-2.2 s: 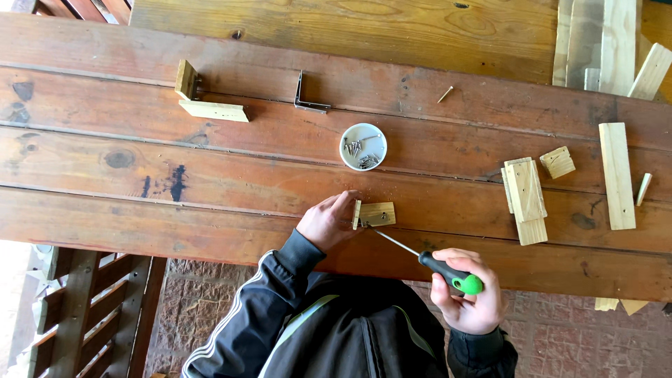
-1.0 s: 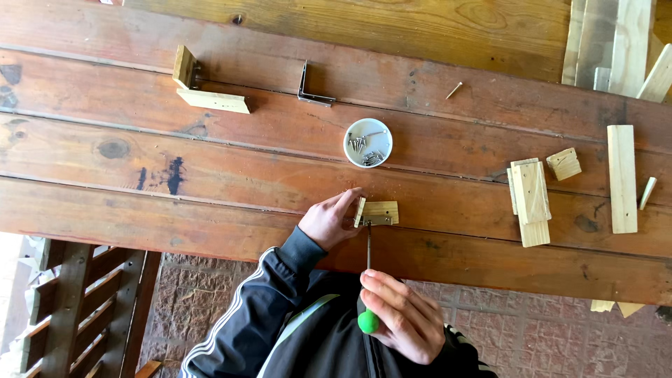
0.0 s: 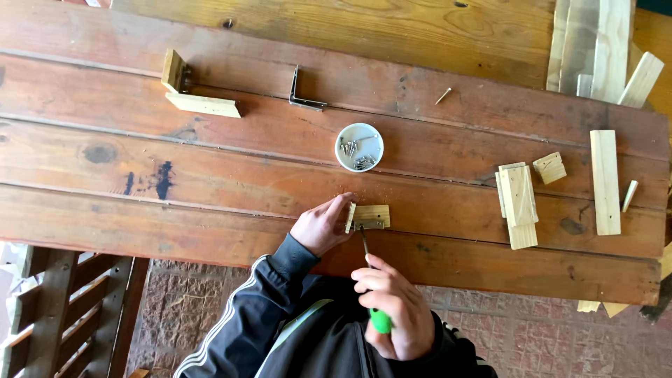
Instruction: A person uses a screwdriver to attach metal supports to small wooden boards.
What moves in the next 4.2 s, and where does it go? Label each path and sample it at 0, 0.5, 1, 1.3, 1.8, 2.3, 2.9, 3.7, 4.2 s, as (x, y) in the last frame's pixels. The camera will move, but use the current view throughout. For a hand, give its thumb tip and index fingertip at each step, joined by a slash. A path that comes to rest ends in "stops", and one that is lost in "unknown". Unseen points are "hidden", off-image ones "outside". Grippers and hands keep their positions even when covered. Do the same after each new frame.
green and black screwdriver: (371, 273) (372, 288) (376, 280) (368, 281) (375, 284) (381, 274) (365, 282) (375, 272) (366, 279)
right hand: (375, 317)/(366, 302) (354, 312)/(363, 292) (375, 321)/(378, 306) (367, 322)/(355, 314) (360, 303)/(375, 293) (377, 301)/(402, 295) (355, 319)/(381, 305) (375, 312)/(384, 317) (350, 314)/(363, 326)

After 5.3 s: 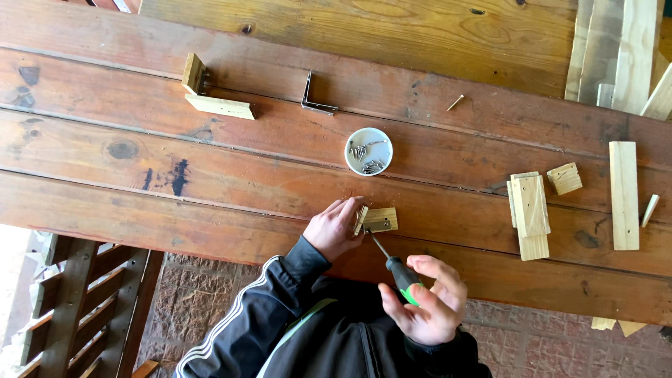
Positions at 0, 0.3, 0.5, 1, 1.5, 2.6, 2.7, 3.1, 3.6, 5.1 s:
green and black screwdriver: (395, 266) (385, 248) (378, 248) (381, 258) (404, 255) (402, 250) (402, 248) (407, 247) (405, 251) (413, 271)
right hand: (386, 289)/(414, 290) (390, 266)/(396, 246) (394, 262)/(381, 242) (378, 268)/(376, 250) (411, 268)/(417, 257) (400, 270)/(419, 238) (405, 252)/(420, 238) (412, 250)/(422, 229) (405, 259)/(419, 233) (412, 284)/(435, 243)

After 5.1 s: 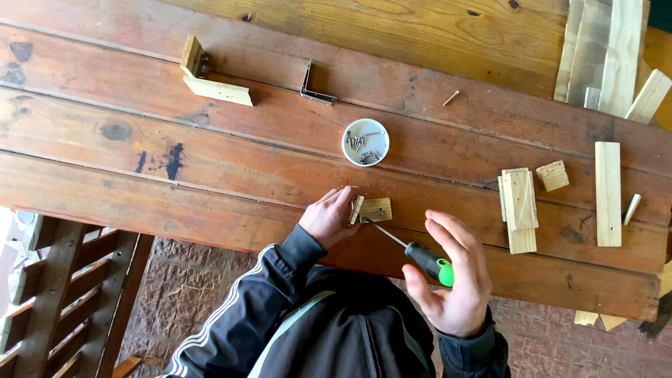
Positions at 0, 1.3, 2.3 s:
green and black screwdriver: (412, 250) (418, 227) (441, 212)
right hand: (410, 264)/(432, 225) (432, 240)/(458, 223) (381, 223)/(385, 211)

